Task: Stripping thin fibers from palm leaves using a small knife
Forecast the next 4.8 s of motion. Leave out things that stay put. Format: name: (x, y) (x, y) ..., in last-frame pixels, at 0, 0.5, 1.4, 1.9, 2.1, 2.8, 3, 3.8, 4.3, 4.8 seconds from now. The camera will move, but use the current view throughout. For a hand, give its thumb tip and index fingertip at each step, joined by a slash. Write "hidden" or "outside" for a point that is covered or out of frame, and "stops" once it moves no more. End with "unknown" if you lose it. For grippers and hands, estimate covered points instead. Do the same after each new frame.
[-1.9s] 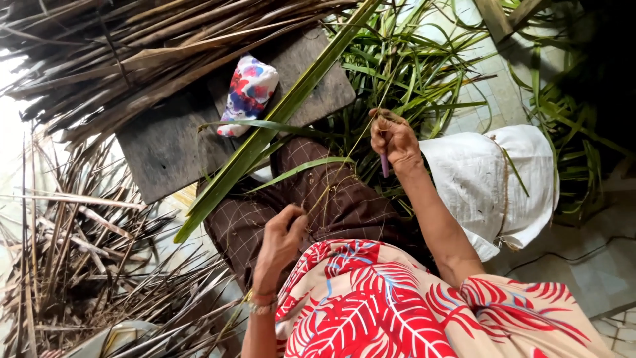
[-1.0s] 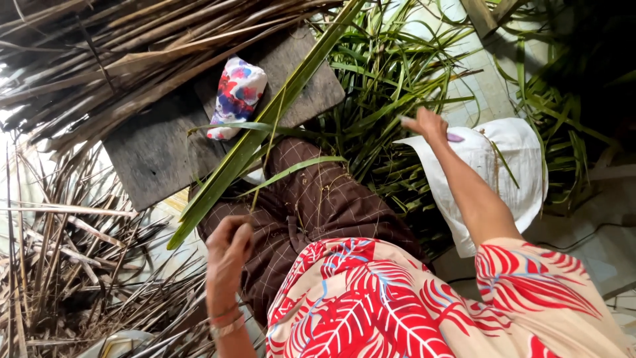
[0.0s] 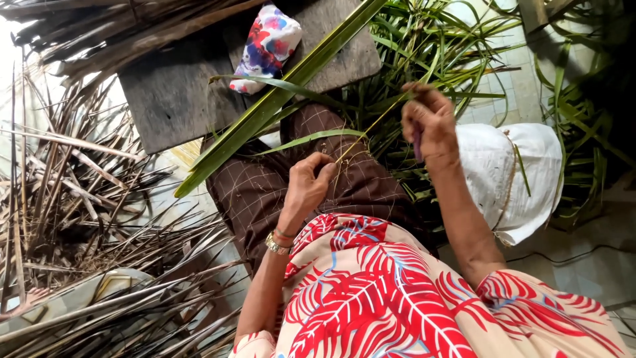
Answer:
small knife with purple handle: (414, 124) (364, 141) (384, 136) (408, 128) (422, 119) (370, 155) (386, 135) (435, 115) (357, 146) (387, 131)
thin palm leaf fiber: (373, 126) (377, 121) (355, 144) (351, 153) (342, 160) (362, 141) (354, 148) (339, 145) (377, 119) (367, 137)
left hand: (333, 167)/(338, 167) (347, 157)/(349, 158) (313, 197)/(316, 201) (291, 221)/(292, 220) (265, 232)/(268, 232) (318, 189)/(322, 194) (304, 202)/(307, 205) (265, 217)/(266, 215) (341, 159)/(344, 158) (321, 187)/(325, 188)
right hand: (408, 103)/(412, 89) (365, 149)/(364, 137) (378, 126)/(375, 117) (404, 108)/(397, 101) (421, 96)/(415, 91) (361, 153)/(362, 144) (380, 129)/(378, 121) (430, 95)/(424, 84) (357, 153)/(355, 144) (382, 133)/(378, 118)

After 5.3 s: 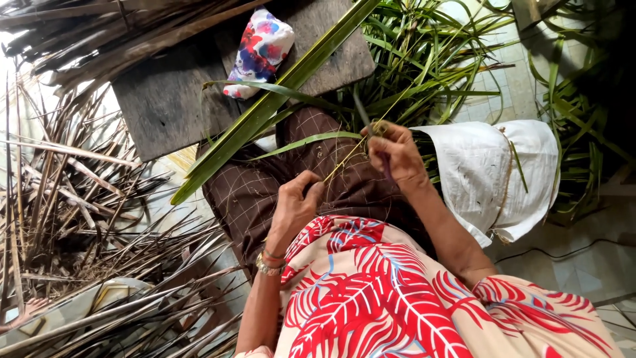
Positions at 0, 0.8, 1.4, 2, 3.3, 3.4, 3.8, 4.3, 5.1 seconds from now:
small knife with purple handle: (374, 137) (404, 117) (420, 109) (434, 106) (364, 138) (360, 142) (373, 128) (388, 134) (398, 134)
thin palm leaf fiber: (358, 147) (322, 166) (308, 173) (268, 184) (285, 194) (290, 205) (295, 210) (299, 215) (301, 222)
left hand: (322, 186)/(326, 188) (236, 244)/(239, 244) (195, 266)/(200, 266) (176, 280)/(179, 273) (341, 151)/(336, 146) (342, 151)/(342, 151) (337, 161)/(337, 164) (338, 160)/(338, 160) (345, 173)/(345, 175)
right hand: (371, 140)/(368, 130) (401, 110)/(394, 104) (417, 94)/(410, 90) (436, 72)/(430, 67) (361, 139)/(354, 130) (359, 146)/(353, 136) (370, 132)/(364, 123) (381, 132)/(379, 126) (392, 107)/(388, 105)

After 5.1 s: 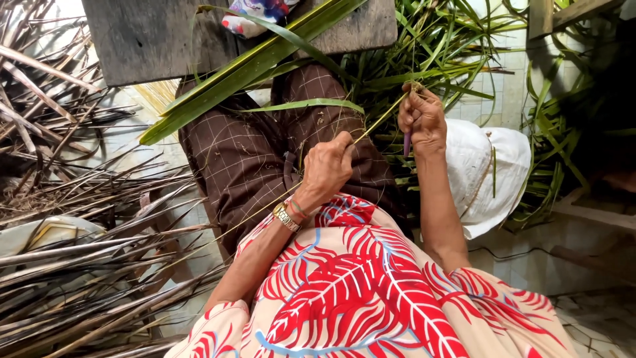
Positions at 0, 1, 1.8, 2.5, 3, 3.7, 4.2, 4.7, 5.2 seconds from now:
small knife with purple handle: (408, 119) (387, 139) (422, 119) hidden hidden hidden hidden (372, 118) (336, 112)
thin palm leaf fiber: (290, 190) (285, 196) (166, 62) (107, 153) (144, 109) hidden hidden hidden hidden
green palm leaf: (260, 63) (260, 63) (260, 63) (260, 63) (260, 63) (260, 63) (193, 54) (264, 56) (300, 54)
yellow-green palm leaf: (263, 49) (263, 49) (263, 49) (263, 49) (263, 49) (263, 49) (197, 38) (251, 50) (293, 44)
left hand: (352, 148)/(350, 151) (348, 146)/(350, 149) (148, 90)/(134, 84) (79, 122)/(61, 109) (119, 127)/(103, 114) (152, 96)/(145, 89) (196, 97)/(183, 86) (258, 121)/(249, 106) (274, 110)/(274, 111)
right hand: (411, 89)/(406, 86) (381, 119)/(375, 111) (418, 89)/(414, 91) (402, 120)/(395, 122) (398, 140)/(394, 121) (390, 132)/(387, 127) (391, 109)/(392, 106) (364, 108)/(365, 103) (334, 120)/(338, 112)

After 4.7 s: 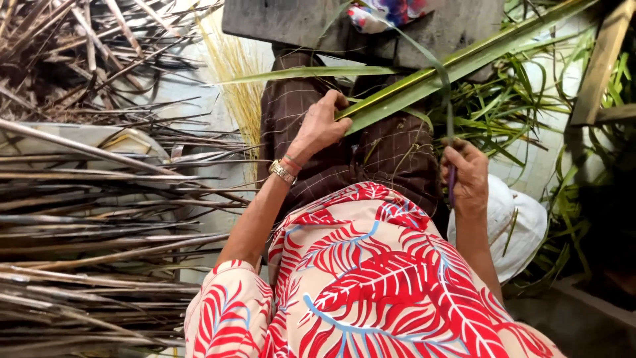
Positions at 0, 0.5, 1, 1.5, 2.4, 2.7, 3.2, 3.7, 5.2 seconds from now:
small knife with purple handle: (451, 159) (419, 142) (421, 143) (424, 152) (423, 160) (426, 162) (428, 157) (460, 146) (479, 189)
green palm leaf: (457, 70) (460, 81) (466, 79) (468, 86) (479, 103) (474, 99) (456, 107) (460, 124) (440, 70)
yellow-green palm leaf: (452, 61) (455, 70) (418, 78) stops
left hand: (349, 123)/(345, 106) (361, 119)/(357, 119) (382, 120)/(372, 134) (397, 129)/(389, 129) (402, 135)/(398, 131) (404, 136)/(401, 134) (408, 138)/(405, 136) (399, 152)/(397, 149) (382, 65)/(391, 51)
right hand: (448, 148)/(449, 144) (416, 148)/(420, 143) (418, 151)/(422, 146) (419, 163)/(426, 152) (422, 172)/(425, 168) (425, 175)/(425, 171) (428, 164)/(426, 162) (457, 137)/(456, 132) (502, 159)/(493, 159)

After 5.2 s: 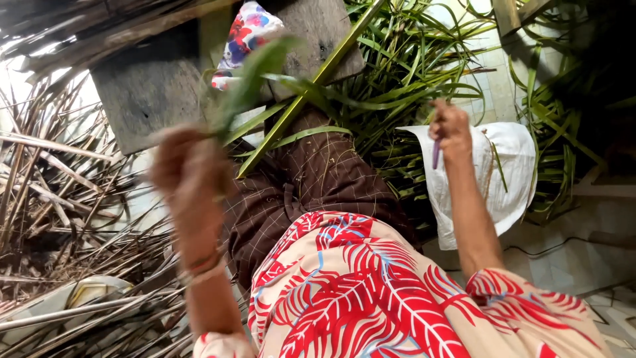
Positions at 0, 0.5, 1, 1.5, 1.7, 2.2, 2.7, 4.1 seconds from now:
small knife with purple handle: (437, 137) (411, 116) (416, 110) (449, 64) (461, 47) (368, 161) (362, 154) (385, 117)
green palm leaf: (298, 87) (404, 90) (322, 48) (292, 53) (341, 98) (350, 126) (367, 100) (338, 143)
left hand: (213, 141)/(209, 129) (379, 124)/(380, 122) (363, 102)/(365, 101) (309, 101)/(306, 98) (337, 119)/(339, 117) (350, 138)/(355, 140) (348, 138)/(352, 141) (283, 206)/(287, 210)
right hand: (440, 100)/(434, 103) (399, 111)/(390, 114) (407, 76)/(407, 88) unknown

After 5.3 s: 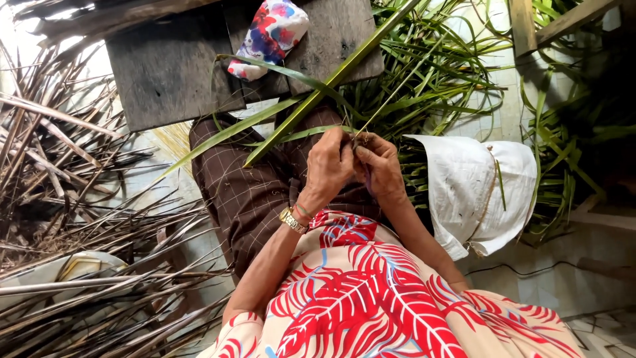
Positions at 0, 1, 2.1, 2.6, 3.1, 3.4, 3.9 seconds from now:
small knife with purple handle: (363, 161) (398, 120) (421, 116) (399, 116) (376, 148) (365, 152) (360, 152)
green palm leaf: (383, 104) (349, 141) (301, 155) (355, 109) (388, 99) (384, 103) (386, 98)
left hand: (349, 144)/(348, 144) (302, 187)/(303, 186) (180, 239)/(181, 236) (303, 165)/(306, 167) (338, 159)/(341, 162) (336, 155)/(341, 160) (342, 154)/(347, 159)
right hand: (359, 147)/(356, 138) (404, 97)/(398, 91) (438, 81)/(432, 79) (398, 111)/(396, 100) (373, 128)/(370, 120) (359, 142)/(357, 130) (361, 146)/(361, 136)

